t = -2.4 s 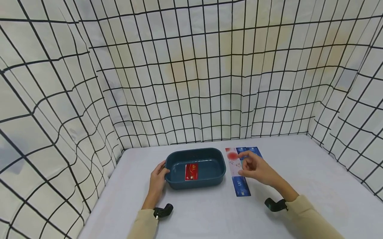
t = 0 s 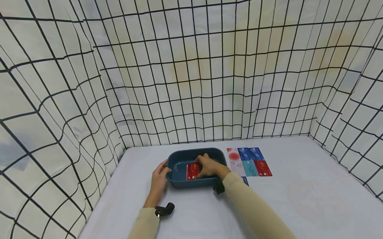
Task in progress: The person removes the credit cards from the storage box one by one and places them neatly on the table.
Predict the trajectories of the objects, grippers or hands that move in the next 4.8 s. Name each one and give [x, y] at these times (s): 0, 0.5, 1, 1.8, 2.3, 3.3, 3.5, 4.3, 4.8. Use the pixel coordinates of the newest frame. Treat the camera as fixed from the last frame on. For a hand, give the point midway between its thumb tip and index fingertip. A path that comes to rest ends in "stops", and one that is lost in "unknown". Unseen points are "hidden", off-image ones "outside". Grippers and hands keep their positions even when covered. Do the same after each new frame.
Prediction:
red VIP card: [193, 171] [192, 169] [192, 166] [198, 156] [218, 159] [241, 168] [244, 170] [254, 176] [257, 181]
right hand: [188, 169] [188, 167] [188, 163] [193, 155] [212, 157] [236, 166] [239, 168] [248, 174] [250, 177]

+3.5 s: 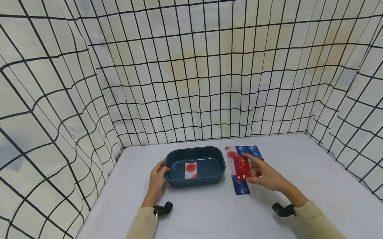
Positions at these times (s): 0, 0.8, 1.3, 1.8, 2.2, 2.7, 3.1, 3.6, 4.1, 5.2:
red VIP card: [242, 168] [252, 175] [254, 179] [256, 184] stops
right hand: [237, 166] [246, 172] [248, 175] [249, 180] [249, 182] [249, 183] [249, 184] [248, 184] [248, 184] [242, 170]

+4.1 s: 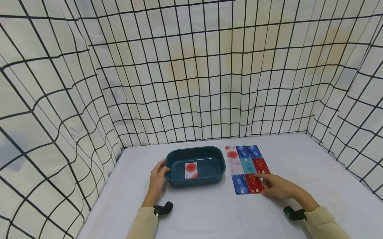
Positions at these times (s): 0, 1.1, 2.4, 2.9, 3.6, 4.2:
right hand: [248, 184] [242, 169] [185, 168] stops

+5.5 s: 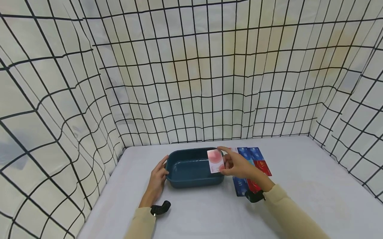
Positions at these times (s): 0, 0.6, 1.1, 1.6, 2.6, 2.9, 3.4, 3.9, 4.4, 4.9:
white card with red circle: [215, 161] [230, 167] [241, 169] [251, 171] [267, 174] [269, 178] [272, 183] stops
right hand: [210, 159] [224, 165] [236, 167] [246, 169] [261, 171] [263, 175] [265, 180] [265, 184] stops

